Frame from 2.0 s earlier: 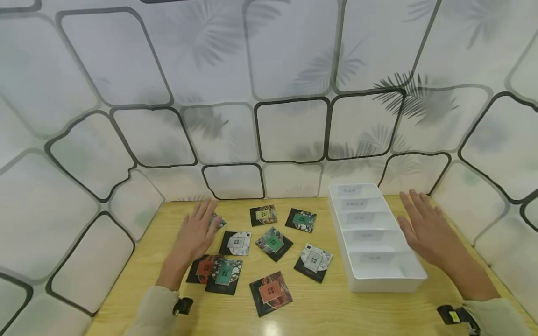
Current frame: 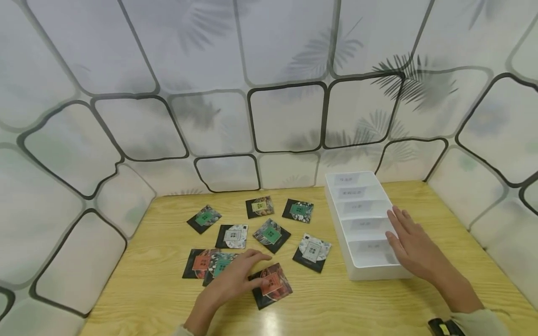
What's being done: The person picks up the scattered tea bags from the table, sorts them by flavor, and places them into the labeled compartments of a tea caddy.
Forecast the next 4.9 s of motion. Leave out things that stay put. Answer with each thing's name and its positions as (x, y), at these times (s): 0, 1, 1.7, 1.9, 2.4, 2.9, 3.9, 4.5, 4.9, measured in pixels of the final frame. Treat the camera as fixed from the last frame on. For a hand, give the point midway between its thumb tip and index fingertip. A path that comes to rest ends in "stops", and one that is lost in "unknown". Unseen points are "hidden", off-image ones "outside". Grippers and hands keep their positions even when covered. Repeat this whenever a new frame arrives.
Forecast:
red tea bag packet: (272, 286) (271, 284) (269, 281) (269, 279) (270, 278) (274, 265) (283, 242) (292, 232) (300, 232)
left hand: (271, 267) (271, 284) (269, 274) (268, 272) (271, 270) (276, 258) (282, 238) (292, 228) (299, 225)

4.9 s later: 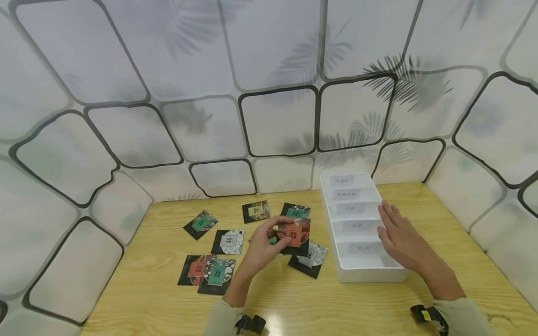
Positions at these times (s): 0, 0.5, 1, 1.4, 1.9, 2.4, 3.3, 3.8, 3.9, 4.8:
red tea bag packet: (293, 236) (303, 236) (324, 232) (340, 233) (356, 235) (357, 248) (353, 254) stops
left hand: (293, 229) (301, 225) (318, 225) (334, 226) (350, 229) (351, 240) (338, 232) (320, 229) (318, 229) (312, 251)

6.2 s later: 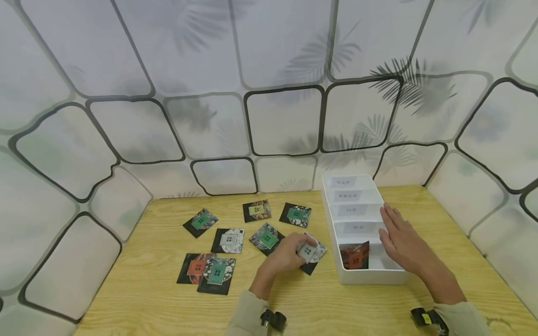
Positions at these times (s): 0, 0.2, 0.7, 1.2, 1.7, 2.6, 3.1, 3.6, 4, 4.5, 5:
white tea bag packet: (309, 254) (308, 252) (305, 244) (306, 234) (313, 226) (331, 208) (344, 198) (351, 200) (349, 205) (348, 208) (344, 213)
left hand: (309, 254) (309, 250) (306, 237) (306, 228) (309, 220) (325, 203) (338, 194) (347, 197) (345, 202) (344, 207) (341, 208)

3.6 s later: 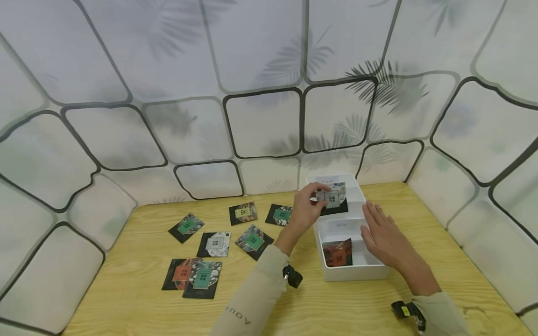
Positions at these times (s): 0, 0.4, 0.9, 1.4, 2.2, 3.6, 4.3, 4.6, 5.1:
white tea bag packet: (332, 199) (331, 203) (330, 206) (328, 212) stops
left hand: (329, 196) (327, 201) (326, 205) (324, 206) (297, 208) (283, 210) (286, 219) (281, 220) (280, 214)

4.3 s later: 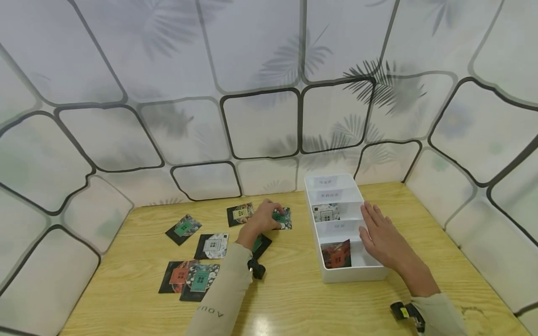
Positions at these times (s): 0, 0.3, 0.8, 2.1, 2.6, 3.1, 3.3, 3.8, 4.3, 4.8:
green tea bag packet: (281, 218) (279, 219) (279, 219) (282, 214) (282, 214) (283, 213) (287, 213) (296, 203) (305, 193) (313, 188)
left hand: (284, 220) (279, 221) (278, 215) (278, 209) (277, 208) (279, 210) (283, 209) (290, 202) (301, 190) (309, 185)

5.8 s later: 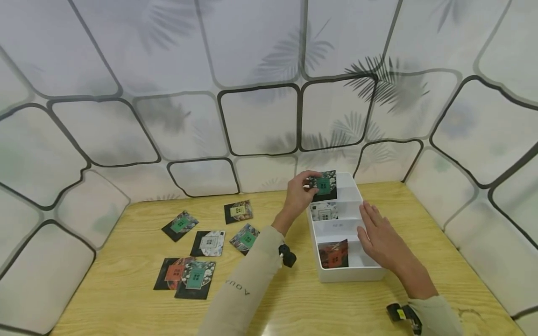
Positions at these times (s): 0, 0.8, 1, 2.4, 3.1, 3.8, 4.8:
left hand: (320, 182) (319, 189) (319, 189) (291, 214) (259, 221) (254, 237) (251, 230)

